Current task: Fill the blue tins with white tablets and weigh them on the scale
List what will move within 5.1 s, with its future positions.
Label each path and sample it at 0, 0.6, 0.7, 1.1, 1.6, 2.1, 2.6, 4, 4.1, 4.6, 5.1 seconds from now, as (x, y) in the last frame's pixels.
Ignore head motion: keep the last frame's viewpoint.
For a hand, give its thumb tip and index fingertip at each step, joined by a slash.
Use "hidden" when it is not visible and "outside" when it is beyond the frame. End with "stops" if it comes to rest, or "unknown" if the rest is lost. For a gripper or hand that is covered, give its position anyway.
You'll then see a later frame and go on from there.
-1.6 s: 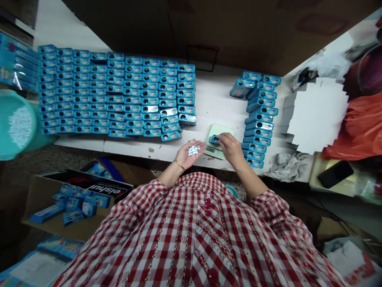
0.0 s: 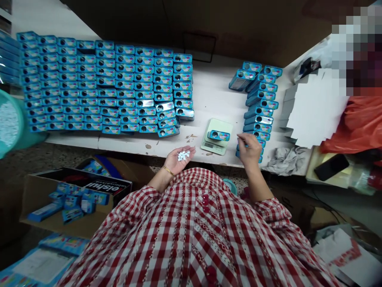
blue tin: (220, 136) (219, 136) (218, 136) (211, 131) (185, 121) stops
blue tin: (243, 78) (243, 78) (243, 78) (243, 78) (241, 79) (235, 88) (215, 135) (221, 134) stops
handful of white tablets: (184, 155) (172, 157) (172, 157) (173, 156) (167, 155) (170, 155) (177, 155) (204, 152) (204, 150) (202, 144) (200, 144)
left hand: (183, 149)/(188, 147) (171, 150)/(176, 146) (171, 150)/(177, 146) (172, 149)/(177, 145) (165, 149)/(170, 144) (169, 148)/(174, 145) (178, 148)/(184, 144) (206, 143)/(209, 143) (206, 141)/(210, 141) (203, 136)/(209, 135) (200, 137)/(206, 135)
right hand: (239, 139)/(235, 136) (221, 141)/(226, 127) (220, 141)/(223, 128) (212, 135)/(212, 126) (227, 92)/(228, 85) (240, 87)/(236, 93) (223, 139)/(220, 134) (209, 151)/(205, 149) (211, 148)/(207, 147) (223, 134)/(219, 132) (216, 137)/(212, 135)

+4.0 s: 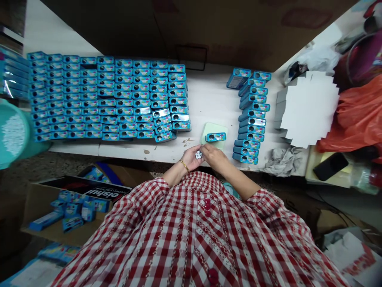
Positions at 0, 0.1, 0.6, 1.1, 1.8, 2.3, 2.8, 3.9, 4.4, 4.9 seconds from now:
handful of white tablets: (199, 155) (199, 153) (196, 147) (194, 147) (187, 163) (181, 159) (180, 162) (189, 163) (188, 166) (187, 168)
left hand: (201, 146)/(203, 146) (201, 144)/(204, 144) (197, 139)/(203, 138) (195, 140)/(200, 138) (188, 156)/(193, 153) (181, 153)/(187, 150) (181, 156)/(187, 153) (190, 155)/(197, 154) stops
right hand: (204, 154)/(200, 152) (206, 151)/(202, 150) (216, 137)/(212, 135) (210, 140)/(206, 138) (195, 160)/(193, 159) (206, 164)/(204, 164) (213, 149)/(210, 147) (203, 153)/(199, 152) (195, 164)/(189, 159) (190, 169)/(184, 165)

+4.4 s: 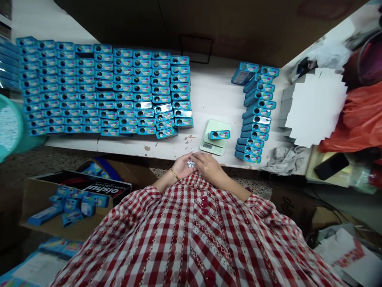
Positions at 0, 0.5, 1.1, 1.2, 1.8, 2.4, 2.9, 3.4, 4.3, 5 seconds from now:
handful of white tablets: (191, 164) (190, 166) (194, 156) (194, 156) (189, 164) (198, 151) (191, 161) hidden hidden hidden
left hand: (192, 154)/(200, 152) (193, 155)/(202, 153) (196, 146)/(205, 146) (195, 147)/(204, 146) (191, 153)/(201, 151) (198, 142)/(207, 141) (192, 151)/(202, 149) (193, 154)/(202, 151) (190, 153)/(200, 152) (200, 138)/(212, 140)
right hand: (198, 162)/(193, 157) (193, 167)/(187, 163) (219, 138)/(214, 136) (219, 141)/(213, 138) (192, 165)/(189, 163) (218, 134)/(213, 133) (193, 165)/(188, 159) (195, 165)/(192, 166) (195, 166)/(189, 160) (207, 152)/(203, 151)

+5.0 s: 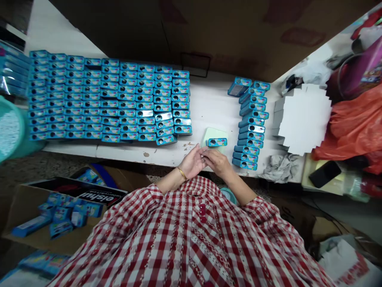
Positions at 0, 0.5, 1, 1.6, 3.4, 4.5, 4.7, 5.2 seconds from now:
handful of white tablets: hidden hidden hidden hidden outside (164, 157) (193, 162) (174, 163)
left hand: (198, 145)/(209, 147) (185, 145)/(191, 145) (176, 154)/(179, 152) (173, 153)/(175, 152) outside (194, 159)/(194, 161) (196, 154)/(197, 155) (176, 157)/(177, 158)
right hand: (205, 159)/(201, 157) (224, 143)/(220, 141) (240, 144)/(238, 142) (219, 148)/(221, 133) (136, 159)/(137, 158) (188, 172)/(184, 172) (202, 159)/(196, 157) (224, 149)/(226, 137)

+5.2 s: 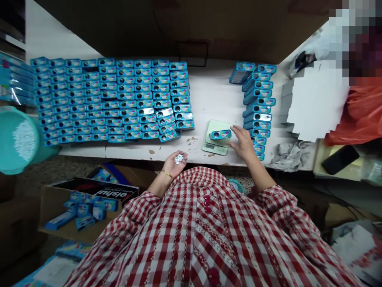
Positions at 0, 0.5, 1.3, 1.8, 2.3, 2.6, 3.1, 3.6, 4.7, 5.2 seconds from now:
blue tin: (221, 135) (210, 137) (186, 133) stops
blue tin: (244, 71) (244, 71) (241, 72) (220, 132) stops
handful of white tablets: (179, 159) (172, 161) (178, 159) (185, 154) (189, 159) (190, 159) (197, 161) (199, 148) (197, 162) (203, 154)
left hand: (181, 152)/(182, 153) (174, 154)/(175, 155) (180, 153)/(181, 153) (188, 148)/(190, 148) (191, 153)/(195, 151) (192, 154)/(196, 151) (200, 156)/(205, 151) (202, 142)/(209, 137) (200, 152)/(208, 149) (205, 146)/(211, 145)
right hand: (228, 141)/(230, 128) (211, 139)/(208, 132) (245, 71)/(243, 64) (223, 136)/(221, 126) (239, 150)/(236, 146) (237, 148)/(236, 143) (203, 163)/(197, 156) (216, 137)/(212, 135) (200, 164)/(196, 163) (214, 148)/(210, 147)

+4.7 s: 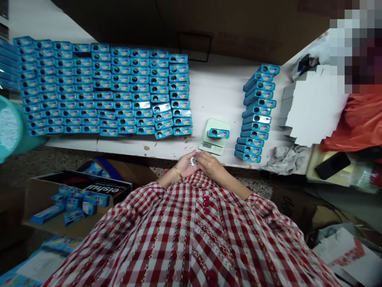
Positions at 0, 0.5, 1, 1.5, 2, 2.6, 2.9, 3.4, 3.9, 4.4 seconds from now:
handful of white tablets: (193, 161) (199, 154) (194, 154) (194, 157) (195, 160) hidden hidden hidden hidden hidden
left hand: (196, 151)/(205, 149) (202, 146)/(207, 145) (197, 145)/(204, 144) (192, 151)/(204, 150) (194, 150)/(200, 152) (192, 148)/(203, 150) (190, 151)/(203, 153) (191, 150)/(202, 153) (187, 148)/(198, 150) (185, 145)/(195, 146)
right hand: (195, 164)/(192, 162) (210, 148)/(206, 147) (217, 132)/(213, 131) (193, 166)/(188, 162) (201, 156)/(197, 153) (198, 163)/(191, 157) (194, 170)/(191, 170) (218, 136)/(213, 133) (242, 146)/(240, 143) (234, 140)/(237, 129)

